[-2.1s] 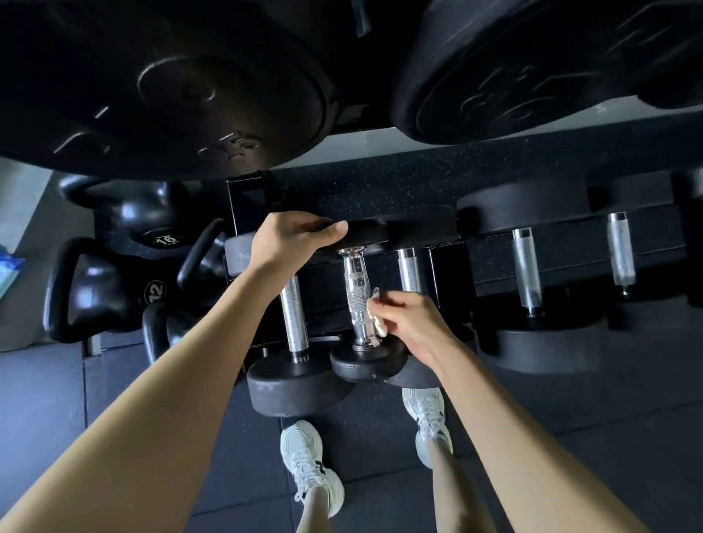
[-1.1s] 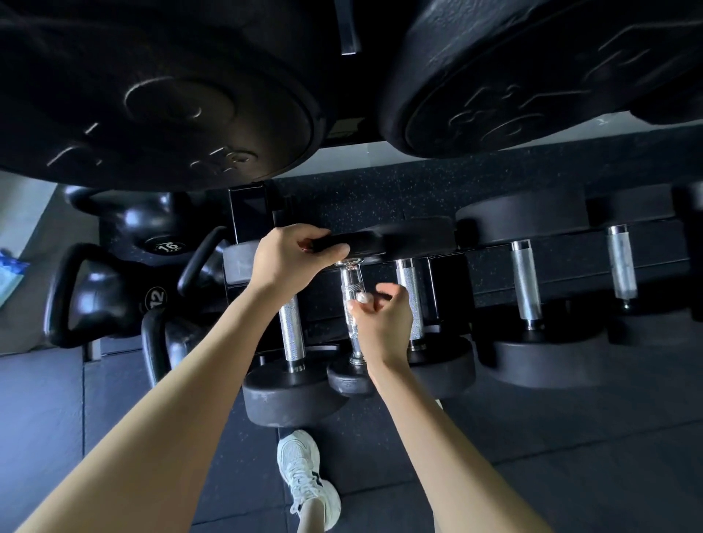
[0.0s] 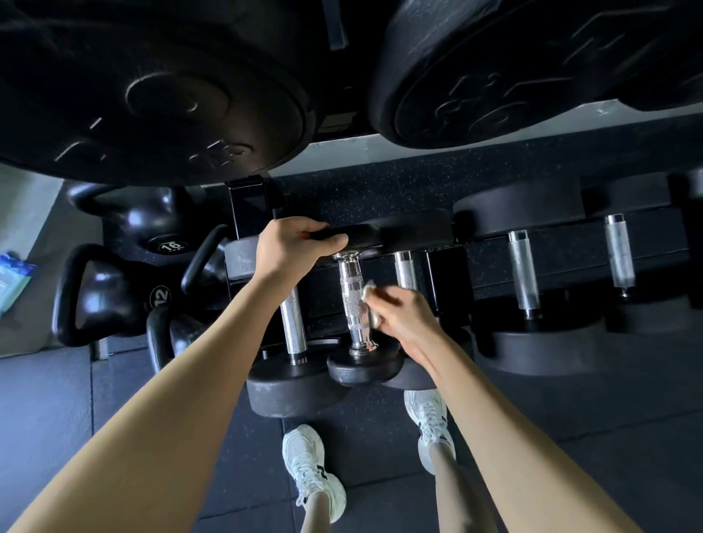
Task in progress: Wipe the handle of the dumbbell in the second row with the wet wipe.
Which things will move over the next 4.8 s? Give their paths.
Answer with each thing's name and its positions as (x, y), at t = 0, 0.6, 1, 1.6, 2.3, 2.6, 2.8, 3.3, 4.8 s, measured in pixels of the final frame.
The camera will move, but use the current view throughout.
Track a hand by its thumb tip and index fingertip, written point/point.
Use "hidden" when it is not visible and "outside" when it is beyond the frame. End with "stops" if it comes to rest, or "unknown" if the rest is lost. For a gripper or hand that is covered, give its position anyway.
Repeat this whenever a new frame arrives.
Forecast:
white wet wipe: (371, 302) (364, 275) (365, 276) (362, 263) (358, 300) (360, 304) (361, 325) (362, 281) (377, 286)
small black dumbbell with contoured chrome handle: (354, 301) (355, 304) (354, 302) (353, 299) (352, 298) (352, 299) (353, 300) (354, 303) (369, 299)
left hand: (346, 235)/(332, 224) (345, 237)/(334, 233) (354, 235)/(345, 220) (351, 228)/(337, 222) (350, 225)/(338, 222) (350, 225)/(338, 223) (349, 226)/(338, 222) (353, 244)/(340, 218) (347, 245)/(340, 208)
right hand: (362, 299)/(361, 302) (358, 279)/(355, 282) (352, 285)/(349, 287) (354, 262)/(349, 268) (358, 313)/(364, 293) (355, 306)/(362, 316) (358, 321)/(375, 341) (351, 279)/(349, 278) (356, 301)/(371, 297)

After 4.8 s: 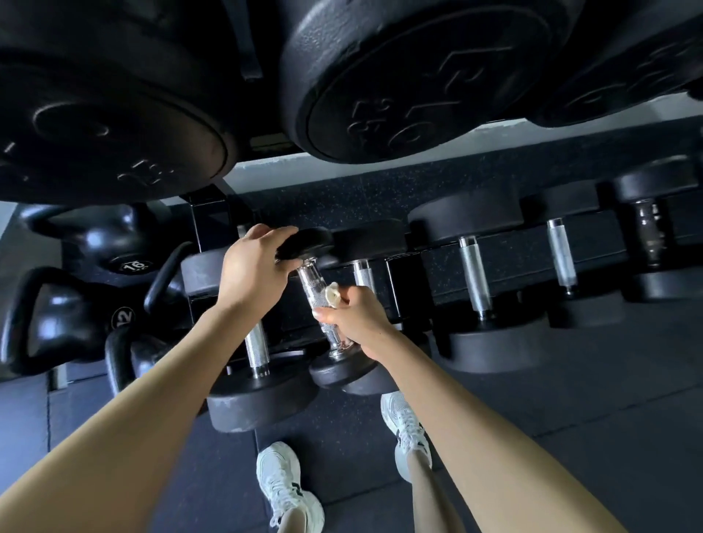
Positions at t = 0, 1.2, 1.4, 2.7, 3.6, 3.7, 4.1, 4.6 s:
white wet wipe: (333, 295) (592, 254) (589, 253) (365, 284) (365, 291) (362, 278) (374, 320) (369, 275)
small black dumbbell with contoured chrome handle: (323, 307) (578, 256) (577, 257) (571, 258) stops
left hand: (299, 256)/(292, 221) (544, 216)/(575, 182) (531, 222)/(569, 185) (329, 248)/(322, 243) (347, 238)/(332, 251) (345, 238)/(328, 246) (345, 239)/(333, 244) (345, 238)/(317, 229)
right hand: (312, 310)/(328, 306) (567, 259)/(575, 253) (568, 261)/(572, 260) (370, 277)/(369, 291) (365, 291)/(374, 305) (361, 275)/(365, 291) (369, 324)/(392, 327) (360, 269)/(362, 269)

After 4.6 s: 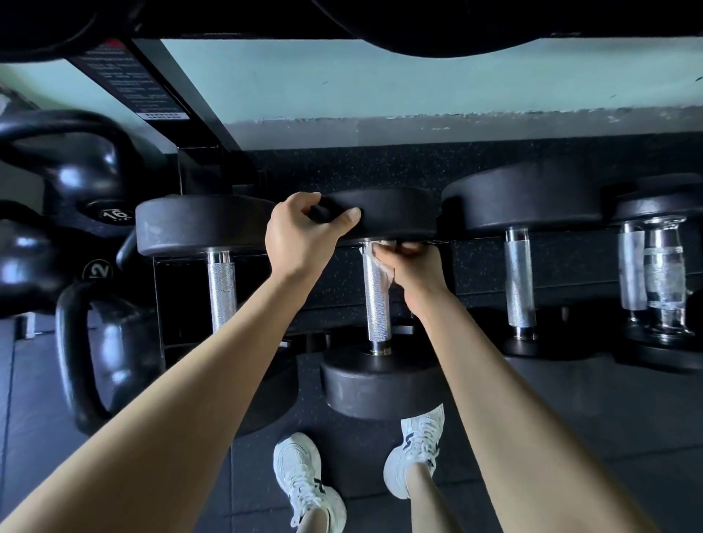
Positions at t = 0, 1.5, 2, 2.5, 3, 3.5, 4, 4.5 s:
white wet wipe: (382, 262) (378, 297) (379, 303) (372, 306) (377, 293) (373, 287) (367, 253) (373, 283)
left hand: (357, 205)/(322, 190) (361, 207)/(322, 195) (357, 207)/(321, 197) (345, 306)/(352, 296) (374, 277)/(373, 284) (385, 281)/(376, 291) (378, 244)/(375, 260) (387, 295)/(372, 294)
right hand: (372, 251)/(374, 252) (367, 287)/(375, 289) (363, 310)/(387, 314) (396, 285)/(375, 297) (437, 301)/(432, 315) (479, 342)/(488, 318) (478, 342)/(495, 311) (480, 340)/(497, 314)

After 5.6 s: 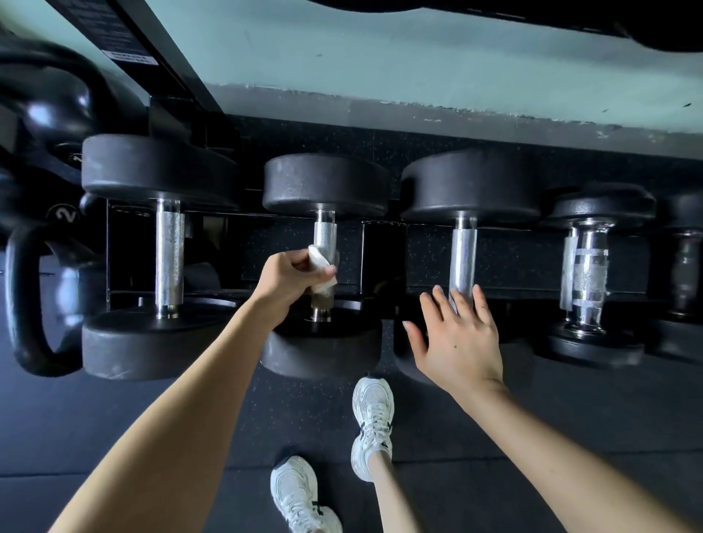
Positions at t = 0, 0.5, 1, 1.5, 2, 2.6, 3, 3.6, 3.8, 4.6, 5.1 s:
white wet wipe: (321, 269) (321, 240) (321, 277) (299, 273) (210, 261) (174, 249) (160, 237) (163, 297) (172, 266) (168, 270) (172, 239)
left hand: (336, 277)/(328, 276) (341, 255)/(332, 240) (339, 299)/(313, 264) (304, 284)/(288, 258) (145, 283)/(158, 265) (109, 286)/(124, 281) (111, 291)/(135, 283) (106, 289)/(117, 286) (106, 279)/(118, 277) (167, 257)/(166, 269) (159, 220)/(172, 221)
right hand: (415, 319)/(436, 304) (414, 319)/(435, 303) (414, 322)/(430, 312) (308, 274)/(302, 240) (223, 249)/(220, 239) (173, 247)/(175, 277) (164, 213)/(159, 230) (150, 285)/(180, 304) (159, 256)/(181, 278) (204, 302)/(192, 305) (195, 303)/(189, 304)

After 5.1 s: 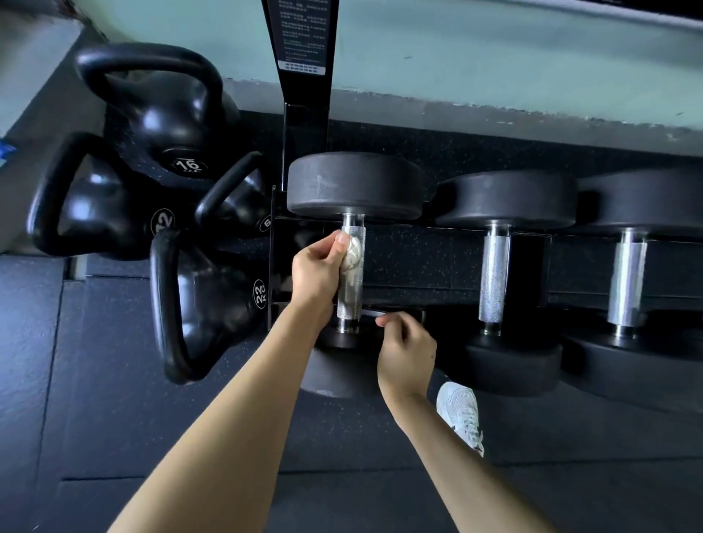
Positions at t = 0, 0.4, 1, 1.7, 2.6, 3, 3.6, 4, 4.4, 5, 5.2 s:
white wet wipe: (350, 253) (356, 245) (364, 232) (352, 320) (343, 314) (356, 299) (354, 245) (352, 274) (363, 312) outside outside
left hand: (347, 235)/(344, 234) (352, 222)/(354, 251) (348, 216)/(352, 235) (350, 314)/(322, 321) (355, 301)/(342, 275) (340, 304)/(331, 296) (313, 266)/(315, 267) (304, 275)/(308, 276) (327, 275)/(329, 271) outside unknown
right hand: (395, 319)/(372, 319) (395, 324)/(373, 321) (394, 324)/(374, 325) (395, 322)/(379, 330) (344, 306)/(363, 304) (384, 283)/(383, 290) (351, 243)/(353, 249) (341, 278)/(348, 276) (352, 319)/(377, 329) outside outside

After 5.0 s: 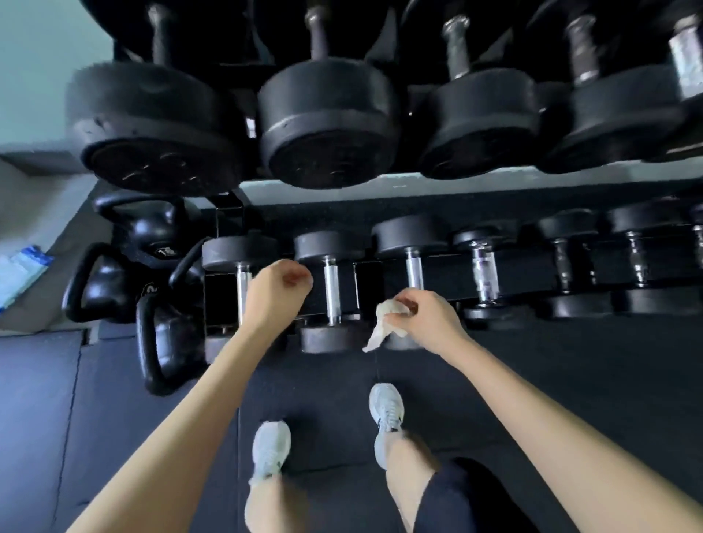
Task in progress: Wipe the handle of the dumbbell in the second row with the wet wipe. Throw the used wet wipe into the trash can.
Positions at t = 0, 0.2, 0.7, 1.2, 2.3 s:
white wet wipe: (384, 322) (522, 329) outside outside outside
left hand: (309, 274)/(313, 274) (440, 256)/(442, 258) outside outside outside
right hand: (384, 312)/(387, 305) (532, 320)/(527, 316) outside outside outside

